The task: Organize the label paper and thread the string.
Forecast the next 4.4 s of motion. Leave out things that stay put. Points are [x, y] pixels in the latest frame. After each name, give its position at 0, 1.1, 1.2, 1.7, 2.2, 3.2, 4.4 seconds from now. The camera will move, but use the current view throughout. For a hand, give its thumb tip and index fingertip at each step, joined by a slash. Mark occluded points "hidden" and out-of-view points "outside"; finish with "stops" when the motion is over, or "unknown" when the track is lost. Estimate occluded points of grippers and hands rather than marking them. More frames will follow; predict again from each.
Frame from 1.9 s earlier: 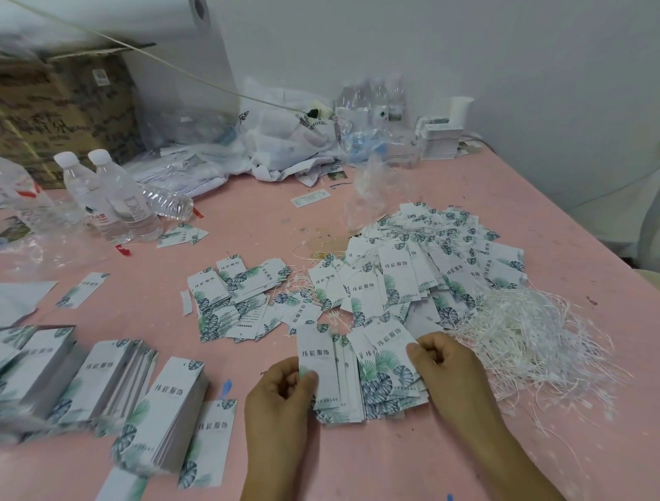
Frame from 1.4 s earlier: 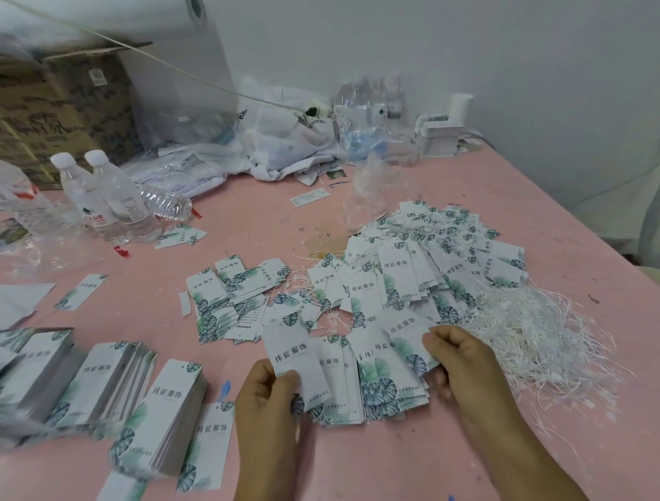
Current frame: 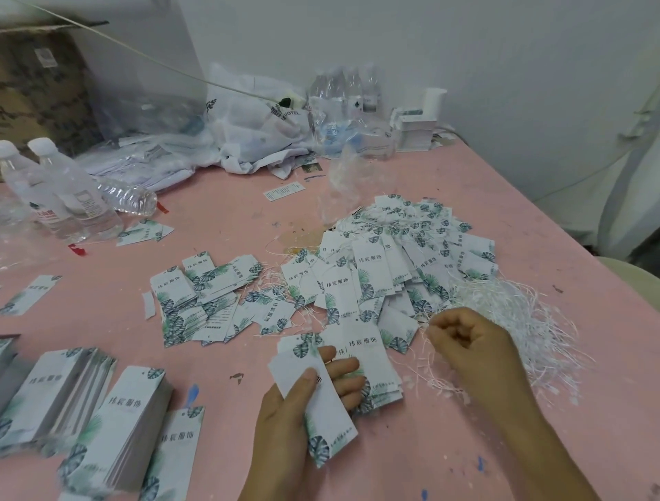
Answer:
white leaf-print label tag: [315, 405] [330, 416] [326, 417] [291, 400] [325, 412] [328, 411] [314, 393]
thin white string: [425, 329] [346, 379] [344, 385] [364, 347] [355, 368] [354, 365] [344, 367]
left hand: [319, 373]/[336, 353] [344, 386]/[355, 377] [324, 389]/[340, 381] [300, 378]/[315, 345] [342, 383]/[354, 360] [353, 389]/[355, 360] [325, 395]/[327, 378]
right hand: [428, 335]/[427, 327] [353, 374]/[350, 380] [349, 381]/[347, 386] [430, 316]/[429, 324] [352, 382]/[355, 348] [360, 372]/[358, 371] [348, 376]/[348, 380]

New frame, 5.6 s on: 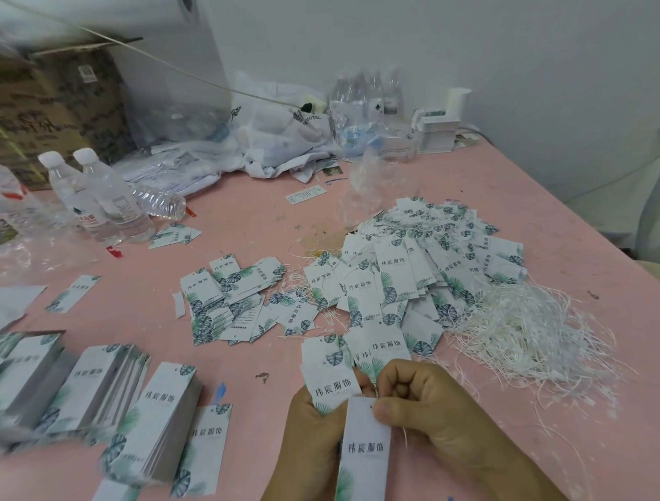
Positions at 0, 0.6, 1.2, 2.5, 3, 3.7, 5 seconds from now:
white leaf-print label tag: [332, 390] [324, 392] [309, 384] [357, 401] [364, 403] [358, 423] [351, 451]
white leaf-print label tag: [365, 449] [379, 443] [359, 424] [389, 449] [386, 440] [391, 445] [368, 451]
thin white string: [377, 395] [373, 404] [350, 386] [365, 372] [370, 366] [363, 389] [361, 377]
left hand: [385, 423]/[375, 400] [373, 393]/[358, 372] [350, 377]/[336, 362] [367, 400]/[360, 375] [352, 383]/[373, 373] [346, 375]/[349, 383] [352, 382]/[355, 368]
right hand: [370, 418]/[382, 407] [384, 388]/[380, 387] [420, 349]/[414, 337] [368, 376]/[366, 376] [373, 375]/[371, 378] [391, 373]/[379, 354] [411, 373]/[404, 359]

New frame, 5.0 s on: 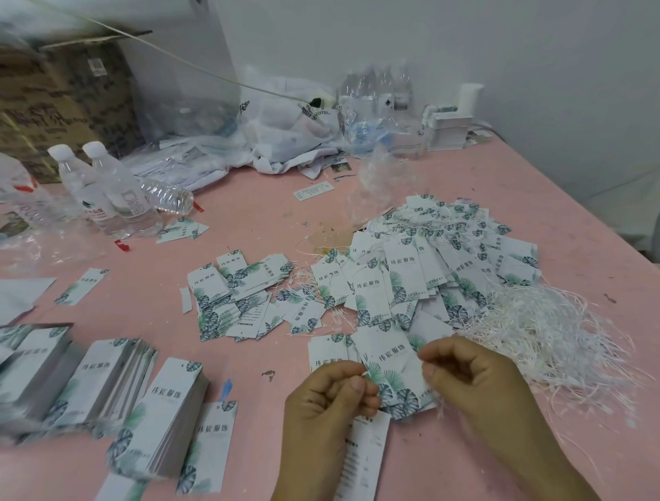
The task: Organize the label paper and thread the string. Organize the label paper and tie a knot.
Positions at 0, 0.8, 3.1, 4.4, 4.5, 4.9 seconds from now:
white leaf-print label tag: [358, 455] [365, 442] [358, 424] [406, 260] stops
thin white string: [369, 378] [371, 383] [293, 375] hidden hidden hidden
left hand: [360, 384]/[363, 369] [364, 390]/[364, 388] [270, 340]/[279, 337] [370, 401]/[375, 390] [366, 400]/[369, 384] [365, 400]/[375, 389]
right hand: [420, 376]/[414, 362] [387, 390]/[385, 392] [354, 438]/[341, 421] [431, 288]/[427, 276] [412, 327]/[418, 319] [400, 367]/[414, 366]

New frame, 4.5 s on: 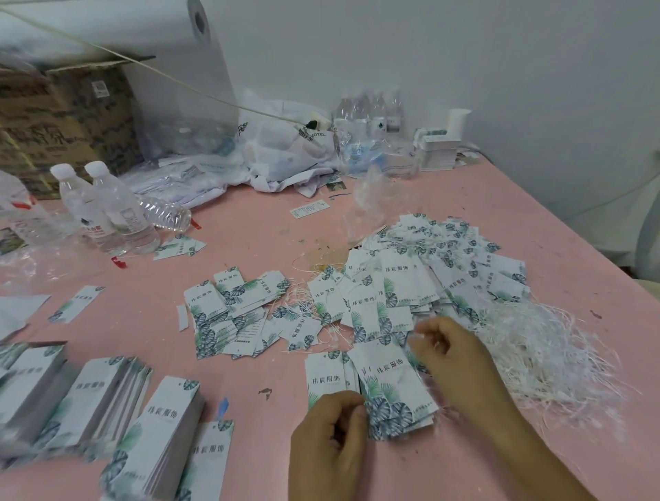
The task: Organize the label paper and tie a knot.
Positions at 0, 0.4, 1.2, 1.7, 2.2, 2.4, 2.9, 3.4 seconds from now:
white leaf-print label tag: [392, 383] [392, 384] [398, 385] [322, 415] [286, 420] [271, 418] [302, 418] [328, 429]
white leaf-print label tag: hidden hidden hidden [387, 380] [386, 381] [388, 382] [390, 378] [432, 356]
left hand: [364, 418]/[367, 400] [362, 417]/[373, 406] [375, 422]/[364, 386] [324, 398]/[325, 365] [283, 384]/[291, 364] [286, 385]/[282, 368] [291, 380]/[314, 368] [307, 389]/[340, 378]
right hand: [407, 344]/[413, 335] [396, 383]/[410, 382] [398, 373]/[414, 407] [449, 346]/[431, 349] [379, 386]/[408, 371] [384, 387]/[410, 373] [399, 379]/[416, 382] [443, 354]/[448, 381]

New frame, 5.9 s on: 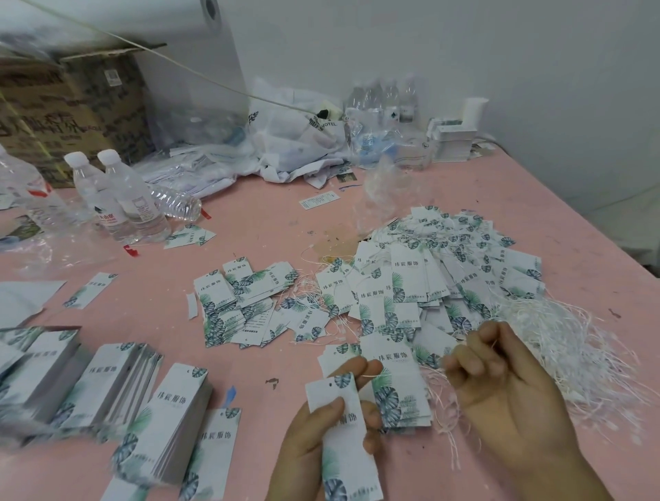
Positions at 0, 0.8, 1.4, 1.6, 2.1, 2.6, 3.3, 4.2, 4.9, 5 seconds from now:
white leaf-print label tag: [344, 439] [363, 452] [358, 423] [357, 418] [353, 422] [347, 426] [347, 427] [314, 413] [345, 424] [348, 424]
white leaf-print label tag: hidden hidden [391, 459] [386, 462] [384, 459] [383, 441] [377, 431] [378, 445] [401, 471] [400, 471]
thin white string: [423, 370] [387, 388] [379, 391] [377, 387] [372, 389] [378, 388] [376, 396] [343, 392] [366, 398] [369, 395]
left hand: [331, 382]/[346, 361] [395, 460]/[405, 388] [373, 409]/[371, 375] [382, 413]/[369, 378] [392, 433]/[376, 397] [374, 427]/[379, 396] [389, 430]/[378, 402] [343, 390]/[329, 375] [374, 412]/[368, 383] [364, 420]/[357, 382]
right hand: [499, 326]/[483, 336] [389, 391]/[382, 383] [378, 389]/[378, 396] [368, 394]/[370, 393] [371, 405]/[369, 388] [377, 402]/[379, 391] [380, 407]/[380, 401] [431, 359]/[421, 351] [369, 400]/[366, 395] [372, 397]/[371, 389]

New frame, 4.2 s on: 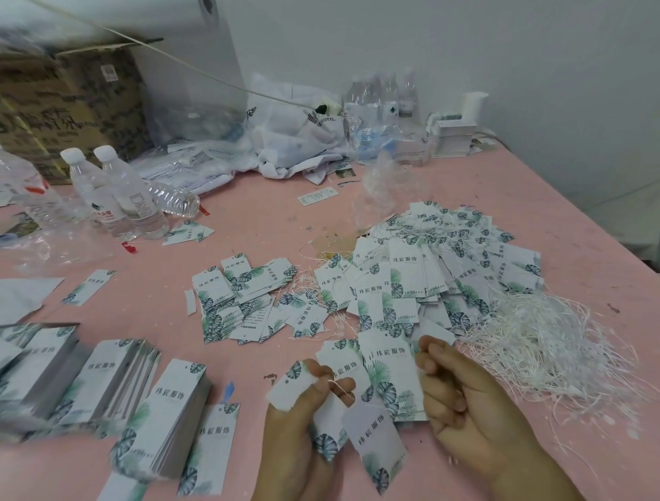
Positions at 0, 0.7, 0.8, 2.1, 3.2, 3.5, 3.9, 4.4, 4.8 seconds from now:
white leaf-print label tag: [311, 408] [342, 419] [346, 419] [365, 417] [371, 420] [372, 422] [369, 422] [366, 447] [363, 445]
white leaf-print label tag: [375, 439] [397, 465] [397, 465] [411, 473] [409, 476] [412, 470] [420, 466] [423, 473] [426, 472]
thin white string: [340, 387] [363, 393] [366, 390] [374, 382] [376, 380] [376, 379] [382, 379] [383, 392] [376, 390]
left hand: [340, 385]/[327, 370] [371, 407]/[365, 378] [361, 415]/[354, 377] [366, 419]/[379, 400] [375, 418]/[386, 381] [378, 422]/[387, 381] [380, 412]/[390, 382] [379, 415]/[387, 402] [374, 407]/[365, 403]
right hand: [428, 354]/[418, 346] [366, 395]/[363, 390] [369, 392]/[368, 384] [367, 391]/[368, 374] [378, 387]/[375, 381] [376, 388]/[376, 382] [366, 396]/[373, 374] [372, 416]/[384, 407] [373, 398]/[382, 395]

